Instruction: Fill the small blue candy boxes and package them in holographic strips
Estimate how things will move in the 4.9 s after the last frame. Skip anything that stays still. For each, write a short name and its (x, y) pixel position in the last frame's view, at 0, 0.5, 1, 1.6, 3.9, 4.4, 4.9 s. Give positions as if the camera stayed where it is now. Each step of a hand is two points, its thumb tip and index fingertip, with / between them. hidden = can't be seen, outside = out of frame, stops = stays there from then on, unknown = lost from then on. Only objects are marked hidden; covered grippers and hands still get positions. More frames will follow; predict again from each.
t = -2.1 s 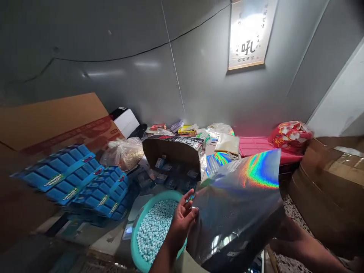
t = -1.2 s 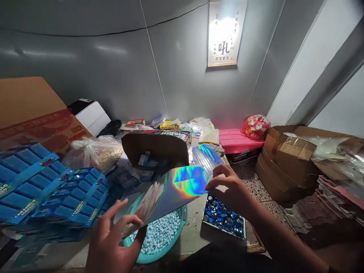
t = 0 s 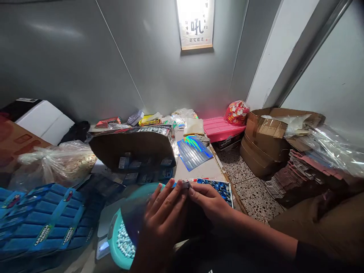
holographic sticker sheet: (162, 216) (193, 212) (149, 249) outside (141, 203) (165, 202) (143, 218)
left hand: (180, 205)/(187, 195) (184, 198)/(184, 181) (157, 230)/(161, 222) outside unknown
right hand: (188, 192)/(178, 198) (194, 193)/(186, 202) (160, 223)/(152, 238) (126, 214)/(124, 221) (131, 209)/(133, 202) (154, 218)/(153, 214) (157, 209)/(163, 195)

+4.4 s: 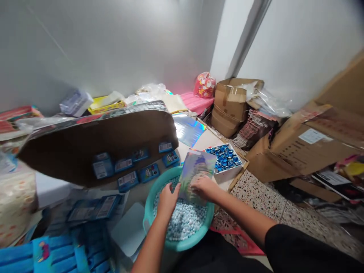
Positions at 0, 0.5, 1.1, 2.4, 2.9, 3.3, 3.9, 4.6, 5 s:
holographic sticker sheet: (196, 177) (202, 191) (155, 246) outside outside outside outside outside outside
left hand: (180, 186)/(176, 186) (183, 200)/(187, 197) (145, 254)/(140, 243) outside outside outside outside outside outside
right hand: (194, 194)/(190, 192) (220, 175)/(220, 161) (166, 244)/(173, 247) outside outside outside outside outside outside

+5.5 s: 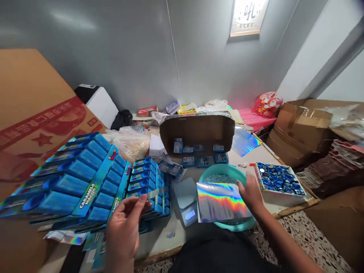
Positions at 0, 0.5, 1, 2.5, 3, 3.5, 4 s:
holographic sticker sheet: (223, 202) (222, 195) (222, 195) (217, 197) (226, 196) (208, 197) (216, 187)
small holographic sticker strip: (154, 194) (144, 194) (144, 189) (141, 192) stops
left hand: (149, 196)/(140, 200) (139, 193)/(132, 198) (135, 188)/(125, 195) unknown
right hand: (233, 177)/(236, 172) (145, 194)/(148, 200) (153, 181)/(151, 179) (225, 178)/(226, 178) (226, 184)/(220, 182) (231, 183)/(228, 179) (240, 175)/(239, 174)

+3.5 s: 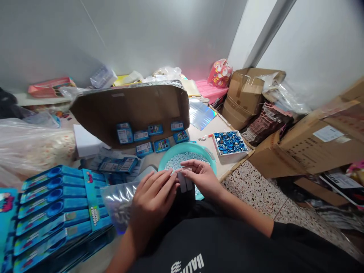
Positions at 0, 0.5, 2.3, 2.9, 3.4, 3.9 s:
holographic sticker sheet: (151, 201) (171, 176) (180, 168) (167, 186) (163, 188) (157, 183)
small holographic sticker strip: hidden (156, 191) (44, 213) stops
left hand: (174, 186)/(178, 177) (152, 195)/(152, 195) (139, 215)/(147, 205) (158, 180)/(169, 168) (162, 186)/(165, 175) (159, 181)/(154, 169)
right hand: (181, 172)/(180, 165) (195, 154)/(195, 152) (192, 160)/(193, 159) (183, 175)/(182, 181) (178, 175)/(171, 184) (172, 171)/(167, 177)

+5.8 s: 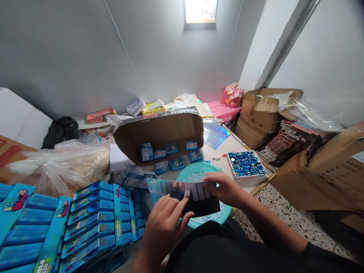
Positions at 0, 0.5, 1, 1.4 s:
holographic sticker sheet: (185, 199) (207, 201) (205, 191) (205, 191)
small holographic sticker strip: (187, 195) (124, 230) (86, 216) (89, 209)
left hand: (190, 211)/(189, 199) (118, 240)/(119, 236) (79, 221)/(80, 223) (77, 208)/(79, 217)
right hand: (203, 184)/(200, 191) (222, 184)/(220, 182) (85, 224)/(91, 210) (94, 204)/(99, 193)

